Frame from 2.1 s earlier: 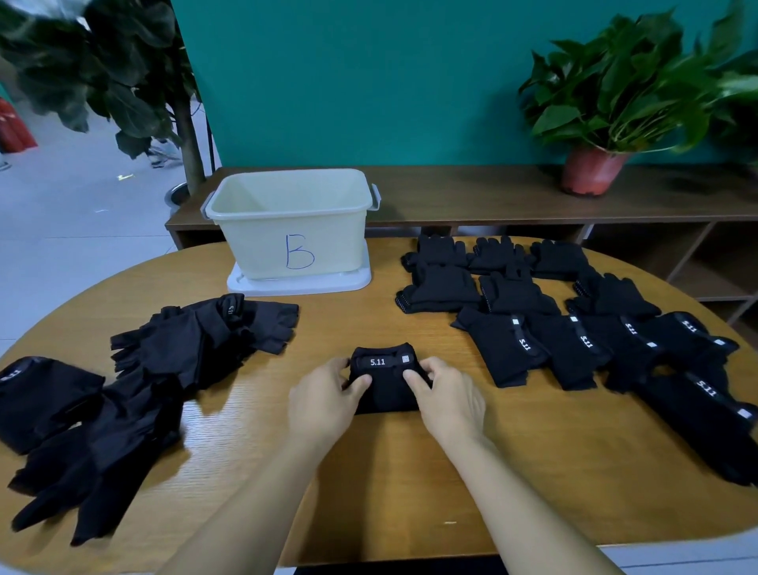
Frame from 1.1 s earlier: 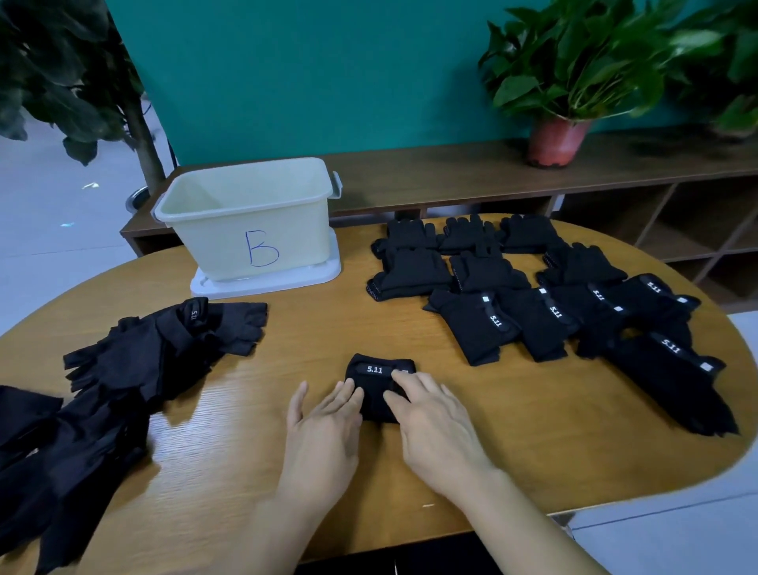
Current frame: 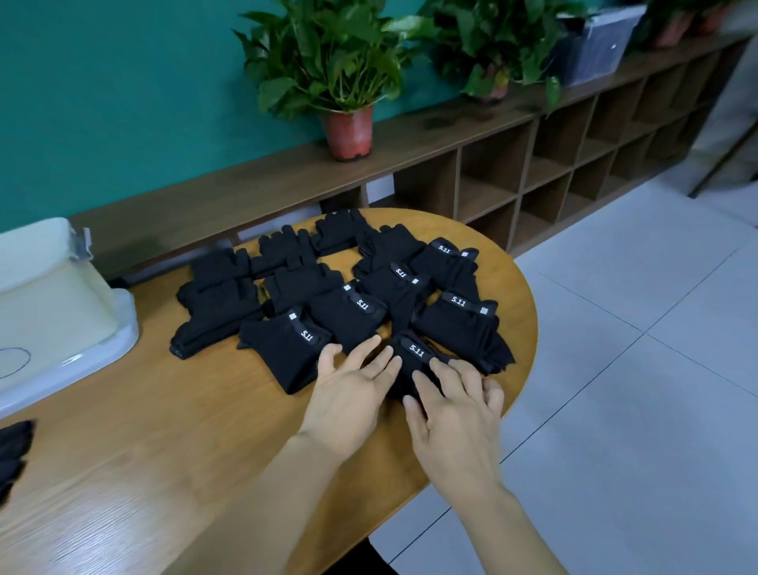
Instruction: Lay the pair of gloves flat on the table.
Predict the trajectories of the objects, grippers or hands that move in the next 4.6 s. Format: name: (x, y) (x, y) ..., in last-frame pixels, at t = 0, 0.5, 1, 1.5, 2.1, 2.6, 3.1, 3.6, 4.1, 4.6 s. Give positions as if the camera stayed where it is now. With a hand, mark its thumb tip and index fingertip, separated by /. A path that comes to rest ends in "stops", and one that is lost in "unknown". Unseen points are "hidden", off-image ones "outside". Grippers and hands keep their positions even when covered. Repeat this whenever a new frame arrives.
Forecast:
folded pair of black gloves: (412, 363) (413, 358) (396, 372) stops
black fingerless glove: outside outside outside outside outside outside outside outside outside (62, 431)
left hand: (363, 410)/(384, 372) (394, 397)/(394, 357) (351, 412)/(348, 356) (66, 550)/(72, 487) outside outside outside outside outside (16, 407)/(34, 397)
right hand: (416, 393)/(424, 381) (418, 395)/(426, 374) (399, 384)/(402, 359) (166, 464)/(184, 436) outside outside outside (30, 392)/(54, 396) (4, 372)/outside (69, 373)/(94, 371)

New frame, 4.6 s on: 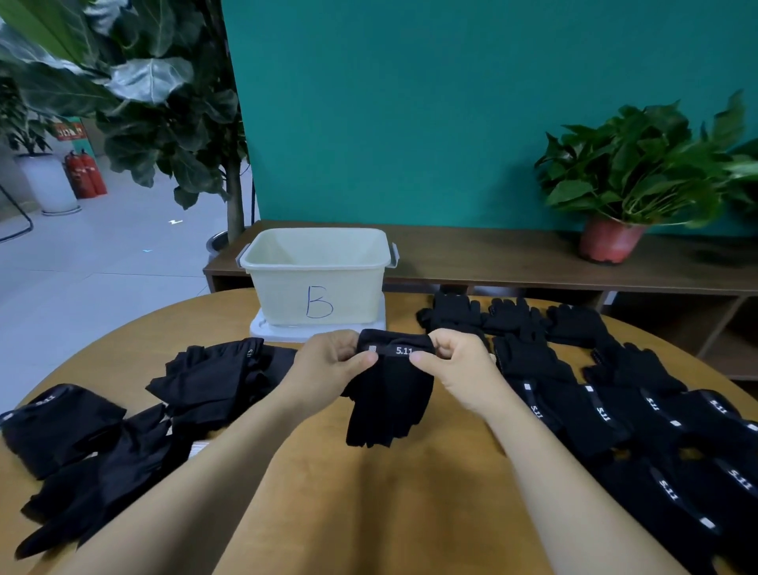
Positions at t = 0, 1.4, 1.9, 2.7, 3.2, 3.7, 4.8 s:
black fingerless glove: (388, 387) (400, 453) (398, 476) stops
black fingerless glove: (207, 379) (207, 379) (207, 379) (218, 370) (243, 364) (344, 389) (356, 376)
left hand: (371, 354)/(380, 354) (397, 494)/(390, 429) (272, 454)/(273, 390) (175, 405)/(184, 374) (210, 353)/(216, 338) (321, 368)/(315, 373) (328, 384)/(343, 365)
right hand: (409, 351)/(411, 356) (404, 475)/(414, 431) (356, 416)/(352, 398) (242, 422)/(240, 421) (252, 331)/(241, 332) (365, 360)/(371, 370) (388, 395)/(384, 370)

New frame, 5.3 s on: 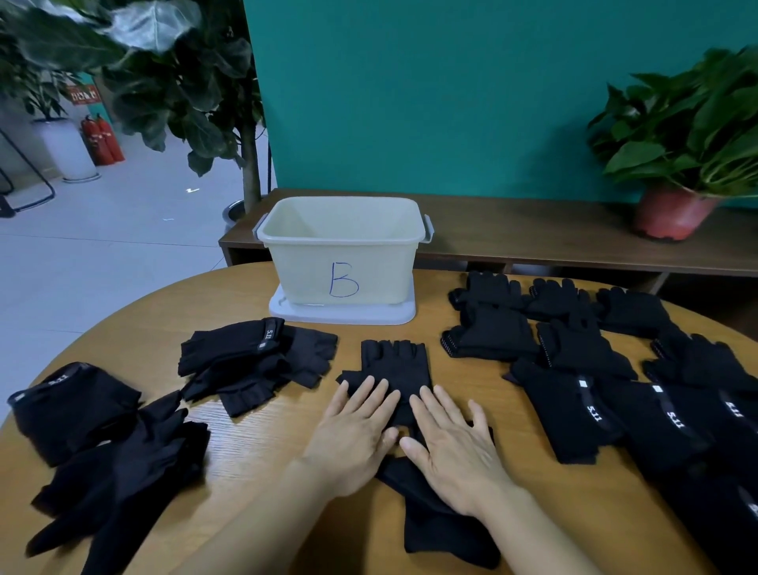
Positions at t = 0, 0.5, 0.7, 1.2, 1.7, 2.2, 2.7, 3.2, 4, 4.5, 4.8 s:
black fingerless glove: (232, 344) (232, 344) (232, 344) (238, 342) (236, 342) (282, 299) (387, 361) (434, 372) (447, 389) (445, 462) (473, 473)
left hand: (397, 428)/(399, 379) (338, 431)/(342, 375) (275, 436)/(286, 379) (233, 359)/(236, 319) (255, 366)/(259, 365) (250, 284)/(268, 286) (354, 349)/(355, 306) (402, 379)/(429, 334) (424, 385)/(448, 359) (388, 498)/(418, 486) (422, 516)/(447, 493)
right hand: (411, 436)/(413, 384) (395, 416)/(401, 375) (349, 401)/(350, 368) (293, 351)/(292, 338) (308, 345)/(305, 327) (313, 317)/(325, 268) (388, 317)/(385, 313) (450, 346)/(452, 348) (484, 395)/(479, 388) (481, 545)/(460, 501) (521, 553)/(499, 511)

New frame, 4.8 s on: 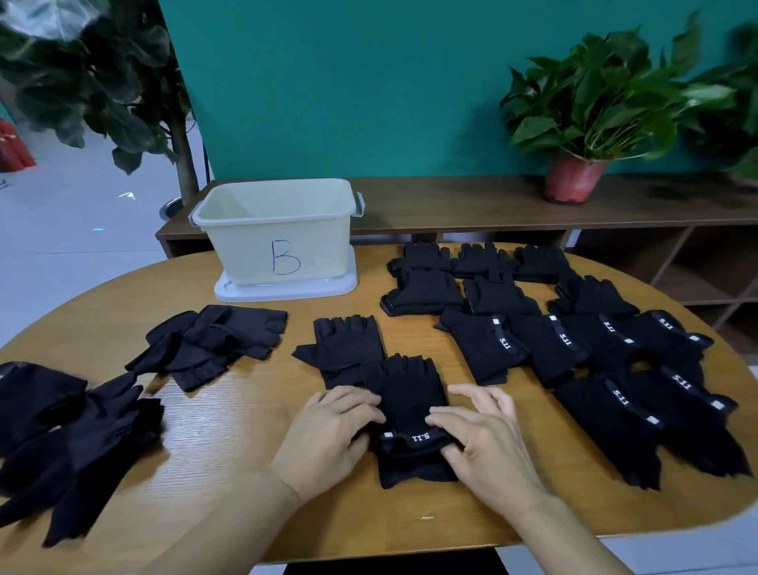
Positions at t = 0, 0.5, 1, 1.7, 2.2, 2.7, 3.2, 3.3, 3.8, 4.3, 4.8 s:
black fingerless glove: (415, 468) (415, 468) (415, 468) (415, 468) (415, 468) hidden hidden hidden (420, 451) (420, 402) (426, 404)
black fingerless glove: (410, 405) (409, 403) (412, 402) (425, 419) (430, 429) (432, 423) (413, 433) (414, 436) (421, 431) (424, 394) (430, 395)
left hand: (367, 443)/(385, 420) (356, 412)/(359, 352) (379, 437)/(394, 375) (403, 465)/(403, 409) (377, 455)/(402, 391) (433, 432)/(427, 385) (399, 479)/(382, 394) (403, 502)/(394, 408) (388, 469)/(402, 444) (398, 389)/(380, 354) (406, 391)/(397, 359)
right hand: (448, 457)/(428, 426) (450, 460)/(431, 430) (449, 447)/(432, 416) (453, 473)/(438, 448) (473, 469)/(449, 450) (434, 445)/(444, 387) (419, 442)/(426, 389) (423, 436)/(423, 388) (449, 488)/(426, 420) (447, 389)/(475, 420) (460, 390)/(467, 369)

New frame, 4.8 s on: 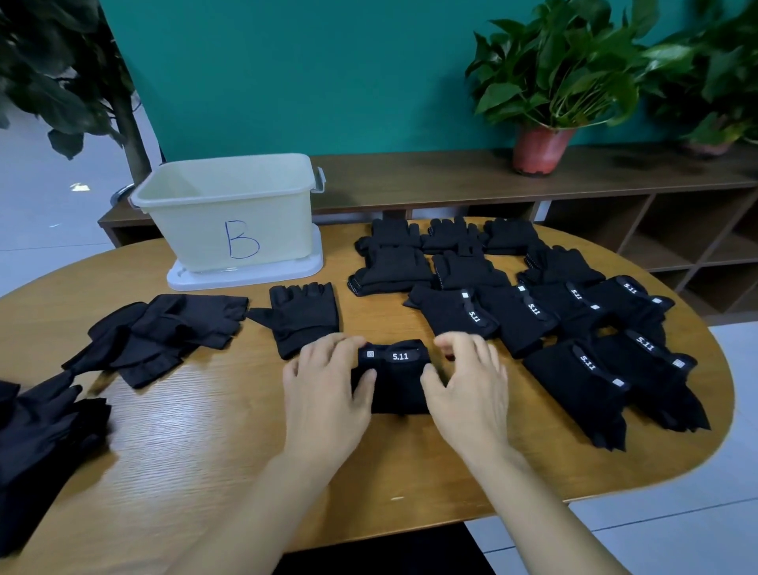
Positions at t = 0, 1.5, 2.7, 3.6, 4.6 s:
black fingerless glove: (396, 383) (514, 402) (532, 412) hidden hidden
black fingerless glove: (396, 373) (523, 394) (532, 406) hidden hidden
black fingerless glove: (204, 318) (204, 318) (204, 318) (190, 325) (217, 266)
left hand: (372, 371)/(362, 338) (496, 403)/(505, 363) (340, 402)/(341, 340) (151, 306)/(139, 311) (190, 246)/(180, 224)
right hand: (428, 366)/(434, 345) (506, 423)/(528, 399) (407, 377)/(413, 347) (176, 282)/(188, 286) (240, 243)/(237, 239)

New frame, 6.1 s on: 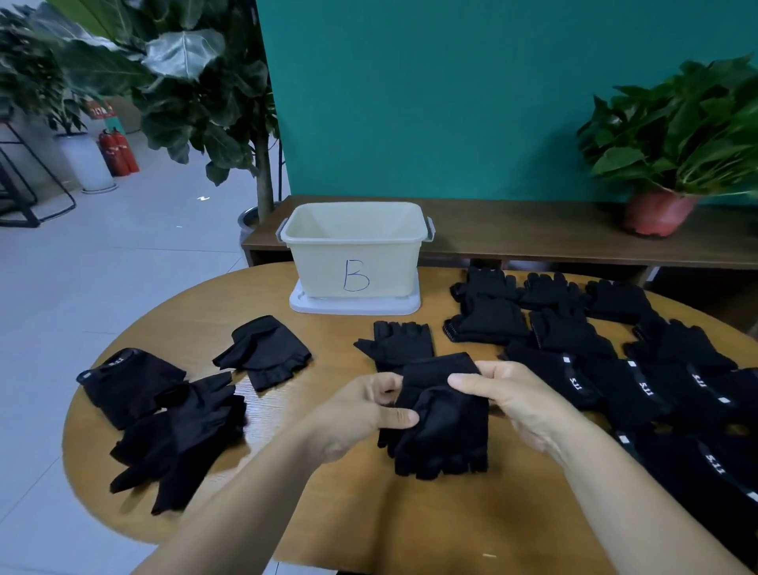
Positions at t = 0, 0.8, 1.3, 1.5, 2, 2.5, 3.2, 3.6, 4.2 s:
black fingerless glove: (399, 343) (399, 343) (399, 343) (399, 343) (399, 343) (399, 343) (408, 383) (452, 460) (454, 483)
black fingerless glove: (438, 415) (409, 276) (405, 274) (401, 294) (401, 332) (397, 338) (408, 359) (451, 429) (452, 438)
left hand: (416, 418)/(430, 393) (385, 291)/(395, 277) (381, 294)/(388, 283) (379, 314)/(388, 304) (363, 345)/(382, 341) (342, 346)/(364, 340) (402, 370)/(395, 351) (443, 446)/(433, 401) (454, 449)/(431, 392)
right hand: (447, 380)/(438, 381) (422, 268)/(419, 270) (418, 275)/(413, 268) (418, 299)/(413, 289) (431, 383)/(420, 352) (420, 391)/(414, 372) (449, 378)/(417, 364) (497, 457)/(458, 442) (458, 446)/(460, 394)

